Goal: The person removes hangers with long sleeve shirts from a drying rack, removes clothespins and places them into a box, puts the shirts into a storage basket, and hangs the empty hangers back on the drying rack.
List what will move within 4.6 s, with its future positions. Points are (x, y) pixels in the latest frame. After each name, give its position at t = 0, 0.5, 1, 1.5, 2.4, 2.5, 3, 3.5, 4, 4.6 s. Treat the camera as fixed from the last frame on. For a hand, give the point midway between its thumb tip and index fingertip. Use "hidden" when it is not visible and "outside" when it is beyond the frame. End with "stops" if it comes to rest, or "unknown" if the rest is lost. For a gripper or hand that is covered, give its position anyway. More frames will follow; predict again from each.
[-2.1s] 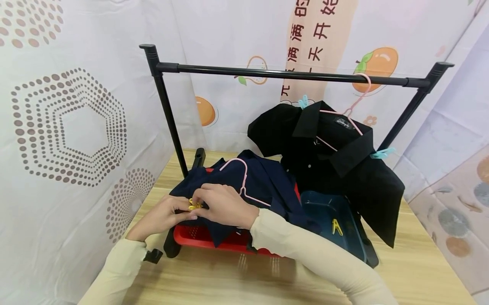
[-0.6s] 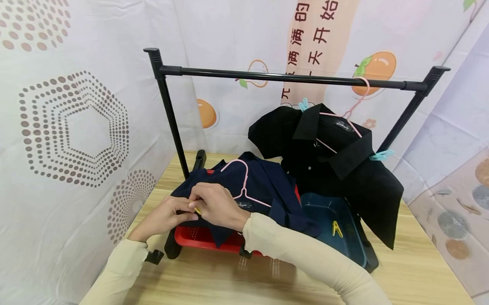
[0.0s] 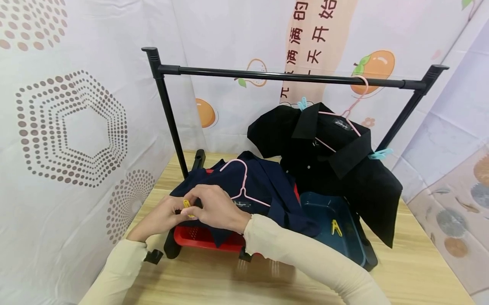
yellow clothespin: (188, 207) (192, 205) (200, 208) (207, 210) (222, 211) (223, 211) (229, 212) (236, 213) (243, 212) (251, 212)
right hand: (179, 209) (185, 210) (193, 212) (201, 213) (217, 212) (219, 212) (225, 212) (232, 213) (240, 213) (250, 211)

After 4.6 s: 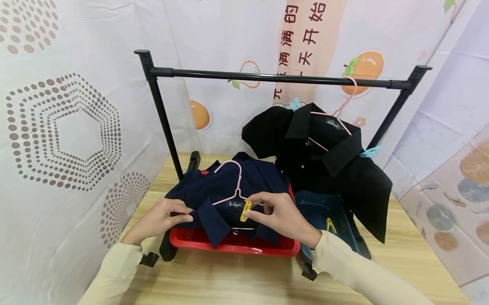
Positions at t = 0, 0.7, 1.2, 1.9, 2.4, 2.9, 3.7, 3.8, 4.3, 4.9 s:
yellow clothespin: (245, 211) (249, 210) (256, 208) (265, 209) (273, 207) (283, 207) (298, 208) (299, 208) (308, 211) (319, 212)
right hand: (244, 210) (248, 209) (256, 209) (267, 209) (275, 207) (286, 206) (301, 207) (304, 207) (313, 210) (324, 211)

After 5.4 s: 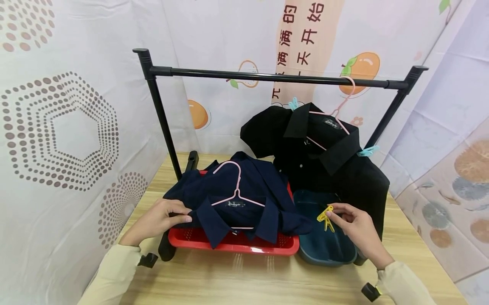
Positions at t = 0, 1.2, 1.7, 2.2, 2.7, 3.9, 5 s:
yellow clothespin: (325, 213) (326, 225) (328, 233) (325, 231) (324, 237) hidden hidden
pink wire hanger: (237, 199) (237, 199) (237, 199) (237, 199) (237, 199) (237, 199) (228, 194)
left hand: (189, 221) (189, 222) (189, 222) (189, 222) (189, 221) (188, 223) (206, 204)
right hand: (329, 212) (326, 223) (326, 235) (325, 237) (323, 234) (300, 227) (291, 213)

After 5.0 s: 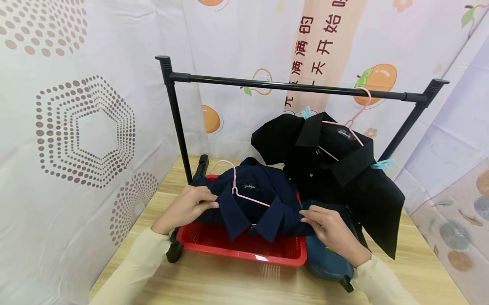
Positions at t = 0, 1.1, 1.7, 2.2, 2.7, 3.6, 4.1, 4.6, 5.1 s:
pink wire hanger: (238, 199) (234, 194) (227, 190) (228, 193) (231, 195) (229, 193) (228, 188) (224, 186) (225, 186)
left hand: (216, 207) (221, 197) (206, 193) (212, 195) (214, 197) (213, 191) stops
right hand: (301, 222) (298, 221) (311, 213) (304, 210) (298, 209) (300, 213) (306, 207) (305, 200) (297, 206)

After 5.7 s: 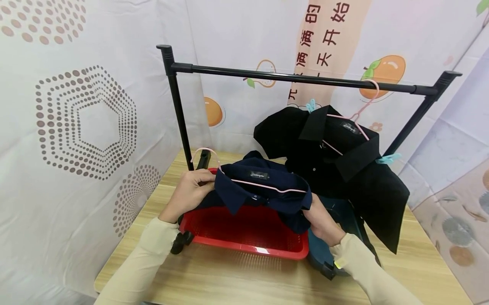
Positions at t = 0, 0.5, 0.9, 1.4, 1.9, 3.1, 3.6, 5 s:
pink wire hanger: (233, 181) (233, 181) (233, 181) (236, 183) (236, 183) (238, 188) (239, 191) (247, 192)
navy blue collared shirt: (258, 188) (258, 189) (257, 190) (258, 192) (257, 193) (255, 196) stops
left hand: (217, 185) (217, 185) (216, 185) (219, 188) (219, 185) (225, 189) (227, 193) (228, 194)
right hand: (292, 198) (293, 201) (315, 188) (310, 194) (309, 201) (306, 201) (292, 201) (296, 206)

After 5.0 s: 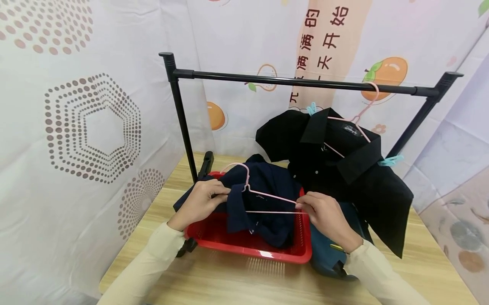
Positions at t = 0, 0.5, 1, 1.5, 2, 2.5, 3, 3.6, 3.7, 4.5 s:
pink wire hanger: (248, 194) (262, 193) (275, 193) (289, 195) (302, 195) (314, 185) (313, 170) (301, 159) (300, 158) (279, 143)
navy blue collared shirt: (255, 202) (253, 201) (251, 202) (248, 201) (247, 201) (244, 202) stops
left hand: (229, 197) (224, 200) (219, 203) (216, 209) (212, 219) (210, 221) (194, 223) (179, 239) stops
right hand: (297, 208) (310, 208) (322, 210) (338, 215) (352, 217) (364, 216) (353, 213) (338, 205) (335, 203) (312, 188)

